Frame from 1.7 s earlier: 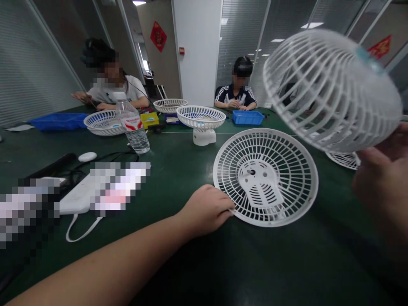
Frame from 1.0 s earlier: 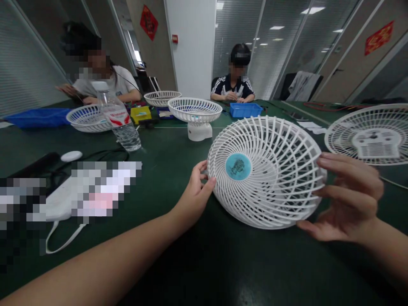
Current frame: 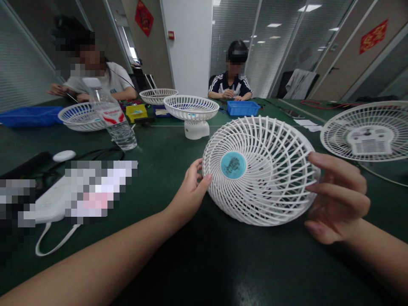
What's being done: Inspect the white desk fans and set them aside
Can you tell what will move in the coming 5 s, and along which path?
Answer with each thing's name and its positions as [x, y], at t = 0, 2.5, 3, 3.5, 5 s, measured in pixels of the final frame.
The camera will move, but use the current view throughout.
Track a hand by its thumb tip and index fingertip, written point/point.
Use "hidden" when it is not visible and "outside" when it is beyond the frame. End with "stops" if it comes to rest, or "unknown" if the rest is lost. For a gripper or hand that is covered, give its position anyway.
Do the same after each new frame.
cream desk fan body with loose wires: [368, 133] hidden hidden [260, 109] [260, 109]
left hand: [210, 173]/[204, 160] [219, 190]/[219, 163] [218, 190]/[220, 163] [218, 191]/[220, 163] [222, 209]/[229, 194]

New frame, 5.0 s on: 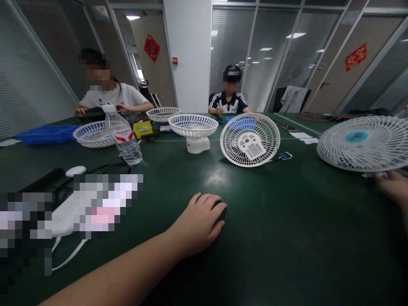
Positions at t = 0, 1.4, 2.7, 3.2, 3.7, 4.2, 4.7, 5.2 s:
white spiral front grille with blue badge: hidden [360, 143] hidden [348, 110] [307, 138] [253, 173] [257, 172] [255, 170]
white desk fan body with rear grille: hidden [373, 152] [350, 153] stops
cream desk fan body with loose wires: [250, 140] [267, 159] [259, 176] [257, 175] [255, 186] [252, 182] stops
left hand: [223, 223]/[229, 207] [267, 220]/[260, 197] [249, 262]/[249, 220] [241, 251]/[249, 216] [239, 249]/[248, 217] [242, 248]/[238, 218] stops

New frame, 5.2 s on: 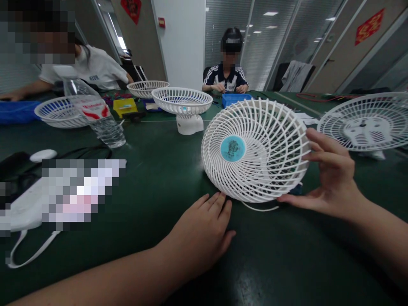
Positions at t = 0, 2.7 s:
right hand: [280, 199]/[307, 152] [291, 179]/[280, 161]

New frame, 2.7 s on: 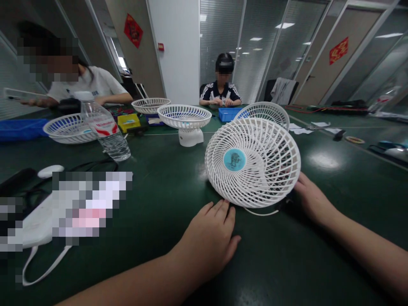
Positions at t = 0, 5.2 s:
white desk fan body with rear grille: [262, 117] [244, 175]
cream desk fan body with loose wires: [254, 168] [338, 138]
left hand: [241, 238]/[237, 210] [225, 230]/[227, 224]

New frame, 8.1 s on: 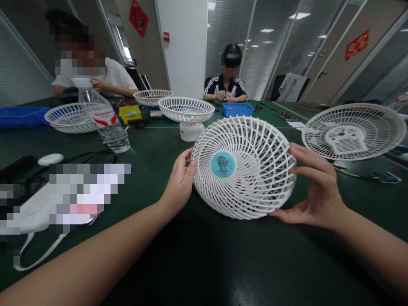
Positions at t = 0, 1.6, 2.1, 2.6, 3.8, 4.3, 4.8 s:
white spiral front grille with blue badge: [243, 167] [241, 169] [242, 169] [242, 168] hidden hidden [364, 129]
white desk fan body with rear grille: [242, 174] [243, 173] [243, 174] [243, 173] hidden hidden [389, 136]
cream desk fan body with loose wires: [352, 133] hidden hidden [254, 124] [254, 124] [254, 124] [258, 124]
left hand: [195, 162]/[196, 149] [194, 158]/[197, 153] [193, 158]/[197, 153] [193, 158]/[197, 154] [215, 199]/[222, 187] [215, 199]/[221, 188] [252, 162]/[250, 150]

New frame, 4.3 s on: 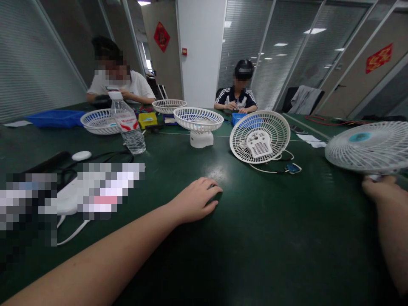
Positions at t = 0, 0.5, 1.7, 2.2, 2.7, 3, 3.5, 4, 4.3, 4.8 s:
white spiral front grille with blue badge: hidden [378, 146] [372, 144] [374, 143] [333, 117] [274, 156] [266, 167] [263, 169] stops
white desk fan body with rear grille: hidden [394, 156] [356, 156] stops
cream desk fan body with loose wires: [259, 137] [262, 137] [274, 181] [275, 181] [261, 173] [260, 182] [259, 179] stops
left hand: [218, 204]/[224, 195] [256, 172]/[254, 160] [250, 263]/[250, 226] [261, 288]/[258, 234] [249, 252]/[255, 219] [227, 193]/[221, 174] [224, 193]/[220, 177] [221, 189]/[216, 174] stops

